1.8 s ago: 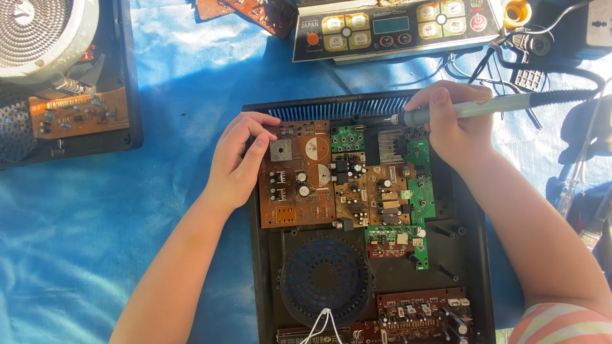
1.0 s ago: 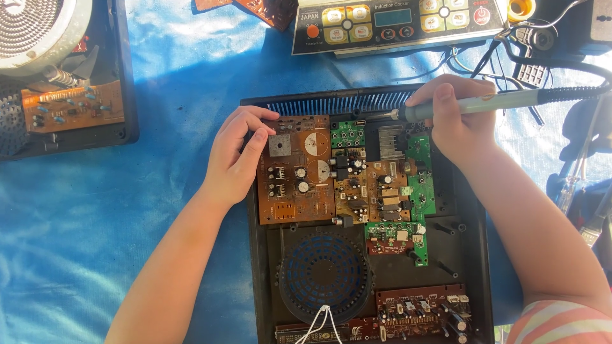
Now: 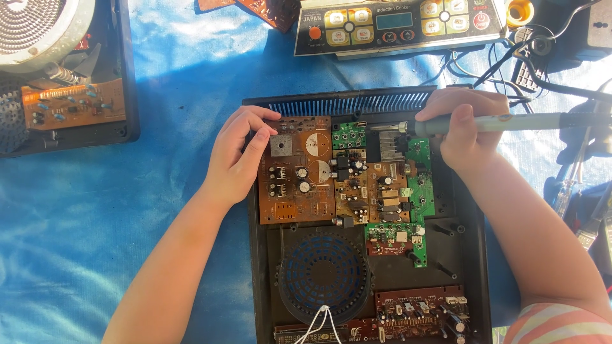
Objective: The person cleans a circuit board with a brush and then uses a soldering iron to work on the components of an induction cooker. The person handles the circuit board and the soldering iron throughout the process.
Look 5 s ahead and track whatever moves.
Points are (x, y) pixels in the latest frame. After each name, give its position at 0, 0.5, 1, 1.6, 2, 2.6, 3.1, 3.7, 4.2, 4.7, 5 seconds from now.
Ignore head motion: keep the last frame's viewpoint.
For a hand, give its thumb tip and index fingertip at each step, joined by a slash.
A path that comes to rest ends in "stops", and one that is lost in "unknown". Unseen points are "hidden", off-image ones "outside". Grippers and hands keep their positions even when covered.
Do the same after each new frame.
grey and white soldering iron: (481, 123) (462, 138) (465, 133) (433, 124) (379, 136) (377, 133) (378, 132) (429, 108) (547, 80) (482, 123) (480, 124)
right hand: (462, 105)/(420, 119) (428, 117)/(404, 132) (431, 112)/(405, 132) (413, 109)/(404, 111) (375, 132)/(364, 120) (369, 131)/(366, 124) (367, 132)/(366, 124) (410, 106)/(403, 101) outside/(500, 72) (428, 98)/(423, 119) (434, 101)/(422, 118)

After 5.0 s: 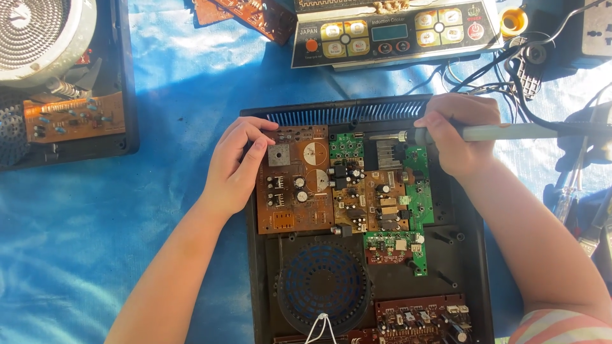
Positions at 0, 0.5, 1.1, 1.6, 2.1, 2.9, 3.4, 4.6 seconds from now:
grey and white soldering iron: (475, 133) (460, 144) (459, 145) (465, 141) (463, 143) (449, 151) (447, 154) (452, 146)
right hand: (429, 110)/(418, 127) (415, 119)/(410, 136) (411, 122)/(417, 146) (418, 121)/(416, 136) (416, 122)/(411, 136) (403, 129)/(406, 151) stops

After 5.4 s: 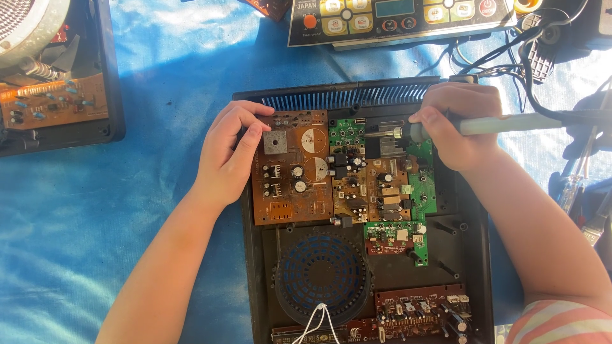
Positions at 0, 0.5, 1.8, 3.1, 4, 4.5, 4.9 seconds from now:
grey and white soldering iron: (471, 126) (474, 126) (480, 127) (414, 134) (398, 143) (399, 146) (401, 150)
right hand: (426, 105)/(414, 122) (428, 106)/(415, 122) (438, 99)/(422, 114) (360, 138)/(362, 122) (357, 141)/(351, 128) (358, 146)/(352, 131) (356, 148)/(351, 135)

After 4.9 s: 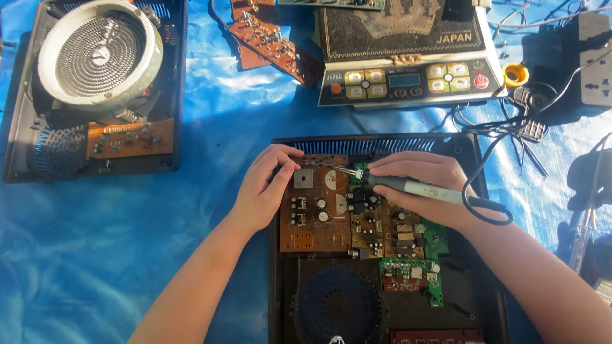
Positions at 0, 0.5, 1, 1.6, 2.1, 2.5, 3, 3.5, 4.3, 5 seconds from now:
grey and white soldering iron: (412, 187) (407, 186) (407, 188) (408, 188) (407, 185) (407, 185) (408, 187) (410, 186) (420, 196) (420, 197)
right hand: (374, 185)/(369, 173) (372, 188)/(365, 175) (373, 190)/(366, 177) (373, 191)/(366, 178) (372, 189)/(364, 176) (372, 190)/(364, 176) (372, 192)/(366, 179) (373, 188)/(368, 178) (377, 196)/(377, 194) (379, 198)/(378, 194)

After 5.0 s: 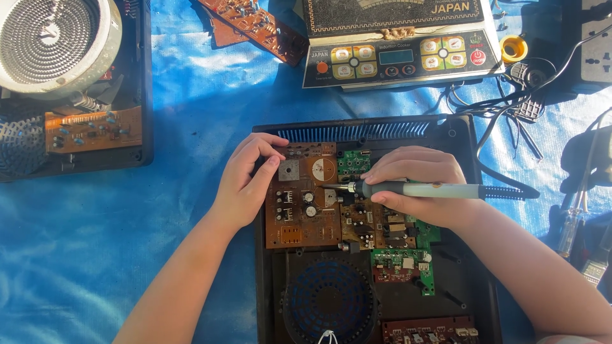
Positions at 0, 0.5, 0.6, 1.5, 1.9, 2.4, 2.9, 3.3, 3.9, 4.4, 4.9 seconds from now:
grey and white soldering iron: (414, 190) (412, 192) (412, 192) (408, 202) (409, 202) (410, 199) (410, 201) (413, 201) (412, 137) (389, 169) (380, 174)
left hand: (271, 156)/(282, 167) (272, 156)/(281, 166) (273, 157)/(282, 166) (272, 158)/(281, 167) (272, 158)/(281, 167) (272, 157)/(281, 166) (272, 157)/(281, 166) (275, 162)/(281, 167) (278, 175)/(276, 168) (278, 183)/(279, 168) (278, 175)/(279, 168)
right hand: (369, 192)/(369, 187) (368, 195)/(368, 189) (368, 196)/(366, 190) (363, 215)/(362, 206) (364, 214)/(363, 207) (367, 210)/(365, 203) (366, 217)/(364, 208) (373, 215)/(369, 204) (363, 148)/(368, 138) (342, 168)/(349, 157) (339, 172)/(344, 168)

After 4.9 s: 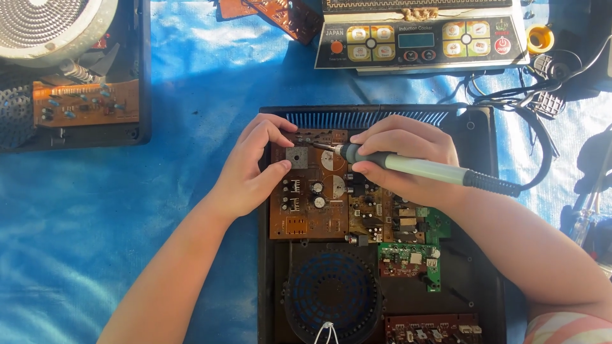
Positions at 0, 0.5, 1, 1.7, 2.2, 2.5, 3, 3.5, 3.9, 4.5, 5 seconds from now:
grey and white soldering iron: (402, 164) (402, 165) (413, 161) (397, 137) (402, 124) (405, 127) (404, 125) (400, 124) (406, 120) (414, 115) (401, 123)
right hand: (356, 160)/(361, 156) (359, 160)/(363, 159) (370, 151)/(371, 144) (354, 142)/(361, 120) (363, 131)/(367, 110) (365, 132)/(370, 110) (365, 132)/(369, 111) (360, 135)/(366, 111) (366, 128)/(372, 108) (376, 119)/(380, 102) (362, 131)/(364, 114)

